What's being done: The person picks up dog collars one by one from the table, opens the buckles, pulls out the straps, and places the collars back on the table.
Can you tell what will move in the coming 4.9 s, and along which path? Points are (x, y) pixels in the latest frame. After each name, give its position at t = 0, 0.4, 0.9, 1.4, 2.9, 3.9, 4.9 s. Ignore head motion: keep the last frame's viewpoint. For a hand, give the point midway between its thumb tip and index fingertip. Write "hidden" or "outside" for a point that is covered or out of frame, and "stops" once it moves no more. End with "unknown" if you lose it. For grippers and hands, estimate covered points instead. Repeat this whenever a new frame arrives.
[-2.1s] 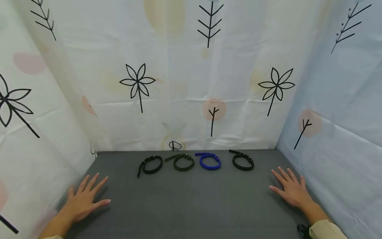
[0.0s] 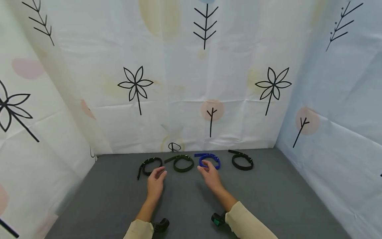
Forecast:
olive green dog collar: (183, 170) (183, 170) (182, 170) (181, 173) (192, 188) (192, 196) (190, 194)
left hand: (163, 170) (171, 165) (174, 162) (171, 166) (184, 174) (191, 191) (187, 189)
right hand: (199, 164) (190, 161) (187, 158) (189, 160) (193, 180) (194, 188) (195, 182)

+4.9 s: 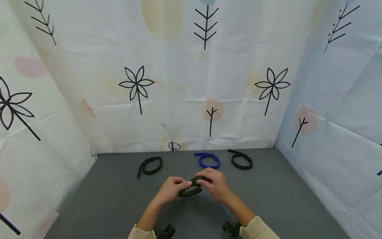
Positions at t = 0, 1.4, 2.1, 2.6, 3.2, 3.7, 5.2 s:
olive green dog collar: (190, 193) (196, 190) (195, 194) (193, 199) (192, 198) (198, 209) (198, 212)
left hand: (188, 188) (197, 184) (195, 182) (189, 175) (182, 173) (192, 179) (187, 181)
right hand: (195, 181) (202, 175) (199, 173) (200, 179) (204, 184) (200, 183) (206, 184)

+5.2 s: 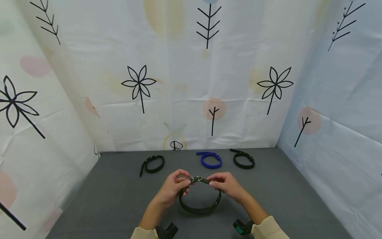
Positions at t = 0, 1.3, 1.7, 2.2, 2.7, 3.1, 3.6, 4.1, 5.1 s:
olive green dog collar: (200, 210) (199, 182) (199, 179) stops
left hand: (189, 180) (156, 171) (157, 178) (158, 178) (156, 178) (151, 176) (173, 164) (193, 160) (194, 158)
right hand: (208, 183) (244, 173) (242, 176) (241, 177) (242, 177) (251, 177) (238, 162) (225, 157) (211, 166)

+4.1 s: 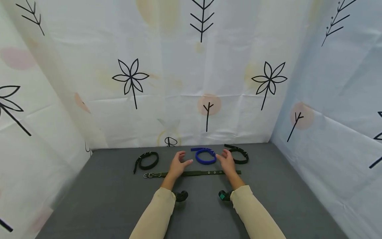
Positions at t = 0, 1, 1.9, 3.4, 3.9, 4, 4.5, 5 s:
blue dog collar: (206, 162) (200, 164) (199, 172) (200, 187) (193, 189) (193, 190) (193, 190) (189, 191)
left hand: (187, 157) (189, 154) (190, 160) (197, 175) (193, 180) (194, 181) (192, 179) (191, 182)
right hand: (220, 153) (205, 162) (206, 157) (203, 172) (197, 179) (196, 181) (201, 175) (196, 179)

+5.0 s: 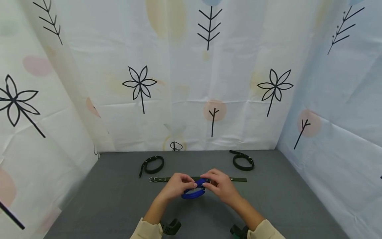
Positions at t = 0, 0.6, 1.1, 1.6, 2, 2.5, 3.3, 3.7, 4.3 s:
blue dog collar: (194, 195) (195, 196) (200, 189) (201, 188) (201, 200) (199, 201) (198, 204) (197, 202) (200, 204)
left hand: (196, 186) (195, 186) (199, 182) (203, 182) (201, 186) (199, 184) (193, 177) stops
right hand: (201, 183) (205, 179) (209, 173) (208, 173) (208, 175) (204, 176) (205, 182) (209, 183) (206, 182)

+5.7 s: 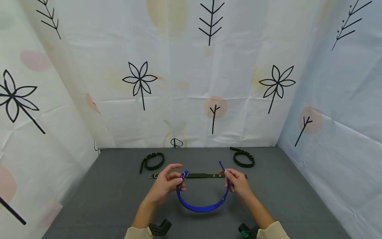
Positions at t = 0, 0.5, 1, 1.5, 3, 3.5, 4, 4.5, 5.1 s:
blue dog collar: (202, 209) (200, 201) (201, 188) (200, 185) (197, 182) stops
black dog collar: (154, 168) (154, 168) (154, 168) (154, 168) (154, 168) (156, 167) (159, 167) (169, 169) (176, 166)
left hand: (181, 174) (166, 172) (155, 175) (154, 181) (143, 169) (141, 163) (147, 164) (158, 164) (166, 156)
right hand: (222, 174) (239, 173) (246, 181) (244, 183) (223, 166) (194, 159) (181, 160) (178, 160) (186, 153)

